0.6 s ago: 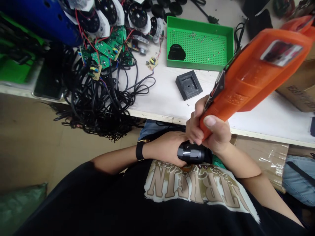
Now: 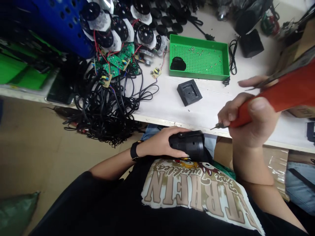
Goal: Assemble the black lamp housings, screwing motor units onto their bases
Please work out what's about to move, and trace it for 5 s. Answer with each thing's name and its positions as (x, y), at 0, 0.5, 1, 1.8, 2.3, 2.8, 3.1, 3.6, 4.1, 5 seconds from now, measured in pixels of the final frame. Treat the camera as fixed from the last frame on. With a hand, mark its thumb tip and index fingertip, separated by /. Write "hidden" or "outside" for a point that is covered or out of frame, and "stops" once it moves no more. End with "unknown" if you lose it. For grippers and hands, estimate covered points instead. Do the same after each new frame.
orange electric screwdriver: (281, 92) (271, 137) (279, 121) (297, 81) (297, 73) (293, 90) (293, 97) (291, 130) (278, 138) (291, 132)
black lamp housing with cord: (188, 144) (189, 131) (186, 150) (191, 146) (192, 148) (191, 148) (190, 149) (194, 152) (194, 155) (194, 155)
left hand: (186, 158)/(192, 133) (177, 117)/(191, 128) (184, 162)/(192, 143) (185, 166)/(195, 128) (187, 165)/(197, 131) (188, 165)/(195, 131) (187, 167)/(196, 132) (191, 147)/(196, 139) (194, 151)/(198, 142) (196, 155)/(198, 145)
right hand: (246, 98)/(242, 88) (209, 152)/(221, 118) unknown

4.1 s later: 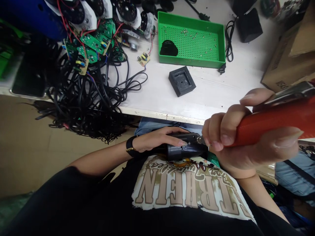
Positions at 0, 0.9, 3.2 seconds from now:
orange electric screwdriver: (278, 121) (293, 114) (246, 95)
black lamp housing with cord: (187, 147) (187, 147) (181, 140)
left hand: (186, 143)/(191, 135) (188, 147)/(191, 137) (184, 131)/(183, 136)

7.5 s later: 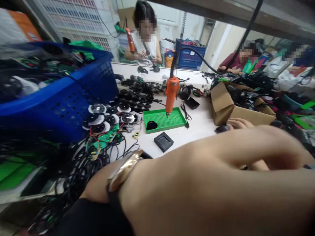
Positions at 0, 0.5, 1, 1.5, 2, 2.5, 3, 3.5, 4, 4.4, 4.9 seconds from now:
black lamp housing with cord: (186, 92) (186, 92) (186, 92) (186, 92) (186, 92) (185, 92) (184, 92) (184, 92) (183, 89) (208, 88) (205, 152)
right hand: (229, 124)/(228, 122) (262, 100)/(259, 99) (241, 141)/(241, 135) (272, 213)/(273, 206) (273, 210)/(280, 205) (186, 154)/(183, 143) (171, 164)/(166, 163) (192, 93)/(195, 90) (187, 76)/(186, 79) (220, 80)/(214, 78) (219, 162)/(215, 134)

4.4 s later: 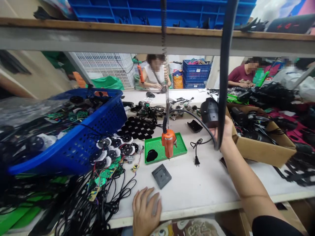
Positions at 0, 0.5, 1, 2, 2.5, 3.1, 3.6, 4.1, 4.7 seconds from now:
orange electric screwdriver: (168, 143) (168, 143) (168, 143) (168, 143) (168, 143) (168, 143) (172, 138) (174, 148) (172, 161)
black lamp housing with cord: (211, 113) (207, 196) (171, 200) (162, 201) (149, 214) (152, 192) (155, 192) (157, 192) (160, 192)
dark square fixture block: (161, 176) (161, 176) (161, 176) (161, 176) (160, 181) (174, 180) stops
left hand: (156, 199)/(158, 195) outside/(170, 196) (153, 220)/(153, 186) (147, 201)/(152, 183) (135, 209)/(133, 194) (139, 194)/(136, 184) (145, 196)/(136, 182) (148, 201)/(139, 186) (158, 205)/(143, 184)
right hand: (218, 113)/(212, 111) outside/(211, 186) (169, 184)/(159, 185) (161, 174)/(154, 177) (155, 189)/(155, 176) (182, 189)/(169, 173) (163, 146)/(174, 127) (163, 156)/(164, 136) (156, 171)/(153, 155)

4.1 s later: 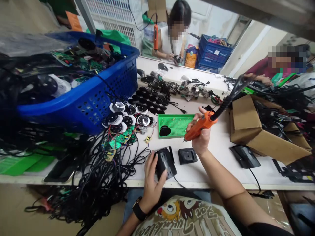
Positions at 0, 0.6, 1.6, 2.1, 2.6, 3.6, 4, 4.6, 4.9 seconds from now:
orange electric screwdriver: (199, 126) (192, 140) (191, 152) (193, 154) (201, 156) (198, 138) (189, 135) (192, 136) (190, 138)
left hand: (162, 170)/(156, 156) (173, 174)/(161, 154) (173, 175)/(168, 156) (173, 176)/(168, 156) (175, 176)/(167, 156) (173, 175)/(166, 156) (174, 175)/(168, 156) (174, 175)/(168, 156) (176, 175)/(171, 158)
right hand: (203, 129)/(198, 110) (201, 142)/(187, 126) (201, 160)/(183, 138) (171, 168)/(177, 146) (183, 161)/(182, 154) (181, 142)/(181, 137) (174, 140)/(176, 137) (175, 140)/(179, 134) (177, 140)/(179, 134)

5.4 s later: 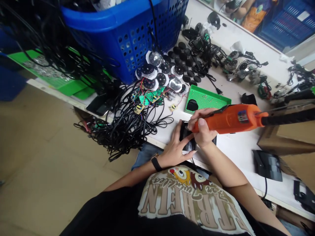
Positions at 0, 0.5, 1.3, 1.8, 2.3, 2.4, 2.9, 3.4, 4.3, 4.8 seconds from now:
orange electric screwdriver: (227, 120) (231, 123) (256, 146) (250, 158) (243, 158) (244, 156) (263, 136) (269, 140) (268, 128) (268, 132)
black lamp housing with cord: (188, 136) (189, 137) (189, 136) (190, 135) (193, 135) (192, 136) (192, 137) (191, 138) (191, 138) (213, 140)
left hand: (193, 151)/(195, 134) (193, 151)/(195, 134) (192, 152)/(194, 143) (195, 152)/(193, 128) (195, 151)/(194, 128) (196, 151)/(195, 129) (192, 148)/(190, 127) (188, 150)/(188, 129) (191, 151)/(190, 129) (220, 147)/(215, 133)
right hand: (198, 119)/(201, 116) (204, 121)/(206, 119) (220, 139)/(226, 127) (211, 150)/(218, 136) (206, 149)/(212, 141) (208, 150)/(216, 136) (235, 128)/(241, 119) (237, 133)/(243, 122) (238, 124)/(247, 114) (262, 125)/(269, 117)

